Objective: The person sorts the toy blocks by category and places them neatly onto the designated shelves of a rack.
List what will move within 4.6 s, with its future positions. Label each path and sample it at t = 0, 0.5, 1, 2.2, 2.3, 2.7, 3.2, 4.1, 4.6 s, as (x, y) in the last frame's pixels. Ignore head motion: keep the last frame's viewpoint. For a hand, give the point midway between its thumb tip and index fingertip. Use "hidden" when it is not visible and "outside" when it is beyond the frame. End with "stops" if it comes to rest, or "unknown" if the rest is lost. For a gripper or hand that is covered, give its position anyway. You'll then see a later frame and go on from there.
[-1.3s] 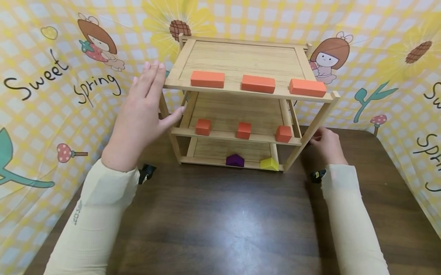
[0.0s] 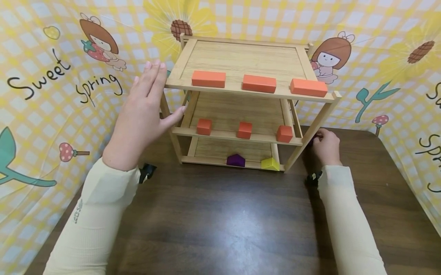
purple pentagonal block: (317, 137) (318, 142) (317, 144) (315, 145) (315, 145) (316, 144) (316, 144) (317, 144) (319, 146)
right hand: (307, 135) (315, 141) (311, 144) (307, 146) (308, 146) (309, 145) (310, 145) stops

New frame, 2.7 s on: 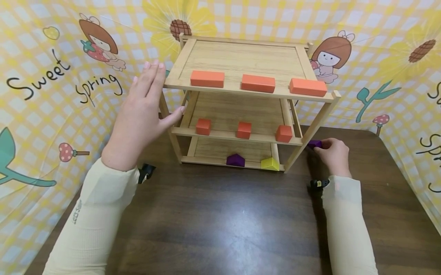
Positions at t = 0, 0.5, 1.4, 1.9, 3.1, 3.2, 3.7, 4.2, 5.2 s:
purple pentagonal block: (316, 144) (316, 144) (317, 144) (319, 146) (305, 157) (302, 157) (284, 158) (271, 157) (246, 158)
right hand: (309, 145) (310, 145) (311, 145) (313, 146) (302, 158) (299, 158) (281, 160) (269, 157) (241, 156)

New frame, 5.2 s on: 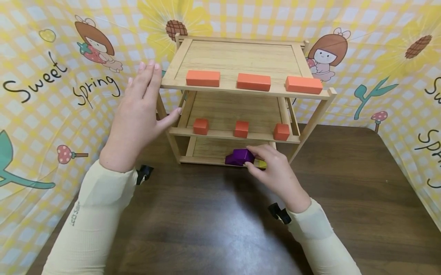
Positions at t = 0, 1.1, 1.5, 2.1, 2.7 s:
purple pentagonal block: (243, 157) (209, 157) (202, 159) (200, 159) (198, 158)
right hand: (239, 155) (205, 156) (198, 157) (195, 156) (193, 156)

